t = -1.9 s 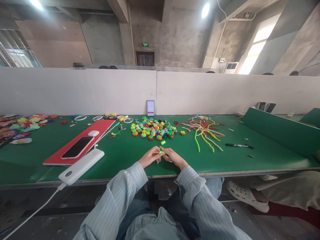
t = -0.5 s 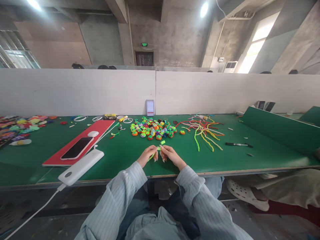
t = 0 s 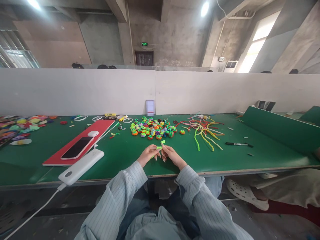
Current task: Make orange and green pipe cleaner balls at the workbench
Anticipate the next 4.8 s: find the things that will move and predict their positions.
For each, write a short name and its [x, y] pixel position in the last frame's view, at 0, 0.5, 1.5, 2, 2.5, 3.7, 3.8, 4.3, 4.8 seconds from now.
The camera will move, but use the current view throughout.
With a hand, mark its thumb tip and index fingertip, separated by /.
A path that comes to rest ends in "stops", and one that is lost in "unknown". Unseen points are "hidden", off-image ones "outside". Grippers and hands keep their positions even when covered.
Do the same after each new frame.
left hand: [160, 149]/[158, 150] [160, 150]/[157, 152] [161, 151]/[160, 153] [161, 150]/[158, 156] [161, 152]/[163, 153] [161, 152]/[158, 153] [162, 152]/[159, 153] [162, 152]/[160, 154] [161, 152]/[161, 156]

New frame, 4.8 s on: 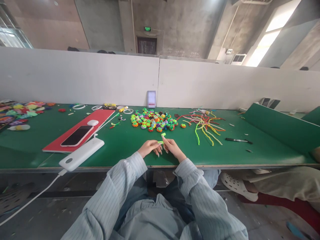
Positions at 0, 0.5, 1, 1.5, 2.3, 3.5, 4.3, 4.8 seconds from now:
thin dark winding rod: hidden hidden hidden [165, 142] [155, 141] hidden hidden hidden
left hand: [162, 143]/[161, 148] [161, 141]/[160, 146] [161, 144]/[164, 144] [163, 144]/[162, 143] [161, 142]/[157, 142] [163, 145]/[160, 148] stops
right hand: [163, 137]/[166, 148] [161, 138]/[162, 145] [164, 136]/[164, 145] [165, 136]/[170, 146] [165, 135]/[163, 142] [163, 137]/[167, 146] [163, 137]/[163, 141] [162, 138]/[163, 143]

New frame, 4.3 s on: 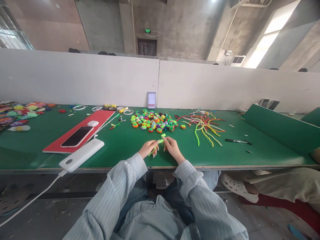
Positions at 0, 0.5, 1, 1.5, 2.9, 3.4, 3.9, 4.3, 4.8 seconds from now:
left hand: [160, 141]/[158, 149] [161, 141]/[160, 148] [163, 146]/[160, 149] [161, 142]/[159, 148] [162, 144]/[160, 149] [163, 146]/[162, 148] [162, 145]/[162, 149] [161, 142]/[160, 149] [163, 146]/[161, 148]
right hand: [163, 138]/[163, 142] [162, 139]/[163, 144] [164, 138]/[166, 147] [165, 136]/[164, 143] [163, 137]/[162, 144] [163, 138]/[166, 147] [165, 137]/[166, 148] [163, 138]/[163, 142] [164, 137]/[166, 146]

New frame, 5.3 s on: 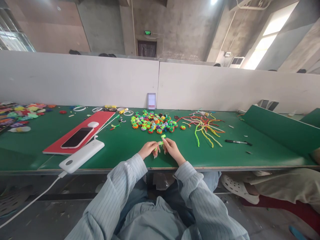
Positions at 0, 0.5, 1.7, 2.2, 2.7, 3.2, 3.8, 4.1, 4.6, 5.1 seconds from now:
lime green pipe cleaner: [161, 143] [161, 144] [160, 143] [161, 142] [161, 144] [162, 143] [162, 143] [162, 143] [153, 135] [151, 134]
left hand: [161, 142]/[160, 150] [163, 146]/[161, 149] [163, 145]/[160, 149] [161, 142]/[159, 151] [163, 146]/[160, 151] [161, 144]/[159, 152] [160, 142]/[157, 151] [162, 144]/[159, 151] [153, 136]/[154, 145] [153, 135]/[157, 136]
right hand: [163, 139]/[164, 145] [164, 138]/[167, 148] [164, 138]/[168, 148] [164, 138]/[165, 143] [165, 137]/[168, 146] [166, 137]/[168, 147] [165, 138]/[165, 144] [164, 138]/[164, 144] [152, 131]/[154, 137] [154, 133]/[148, 134]

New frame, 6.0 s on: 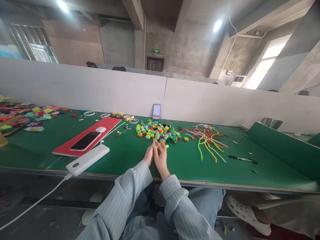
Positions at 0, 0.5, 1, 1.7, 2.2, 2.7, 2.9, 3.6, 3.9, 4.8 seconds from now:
lime green pipe cleaner: [157, 145] [162, 147] [164, 147] [163, 148] stops
left hand: [156, 141]/[162, 144] [165, 148]/[167, 144] [164, 148]/[166, 151] [163, 148]/[163, 153] [162, 146]/[162, 152] [163, 146]/[161, 149] [162, 145]/[158, 147] [161, 147]/[162, 152] [160, 148]/[163, 151] [159, 147]/[163, 147]
right hand: [155, 147]/[155, 142] [166, 146]/[165, 143] [167, 146]/[165, 147] [166, 146]/[162, 147] [164, 146]/[162, 146] [164, 147]/[162, 145] [164, 147]/[163, 145] [165, 147]/[163, 145] [164, 147]/[163, 145] [163, 147]/[161, 146]

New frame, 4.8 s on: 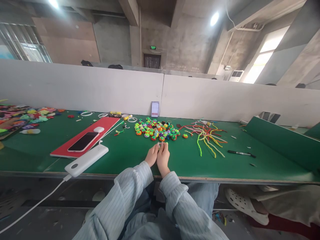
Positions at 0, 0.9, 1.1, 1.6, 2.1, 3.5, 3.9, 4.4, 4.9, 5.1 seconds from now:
left hand: [158, 145]/[162, 144] [156, 143]/[157, 149] [155, 143]/[157, 149] [159, 144]/[157, 150] [157, 143]/[157, 146] [157, 142]/[156, 140] [159, 143]/[160, 139] [160, 144]/[163, 141] stops
right hand: [162, 144]/[160, 144] [160, 144]/[156, 149] [160, 143]/[156, 151] [162, 144]/[156, 149] [160, 144]/[156, 140] [159, 144]/[154, 142] stops

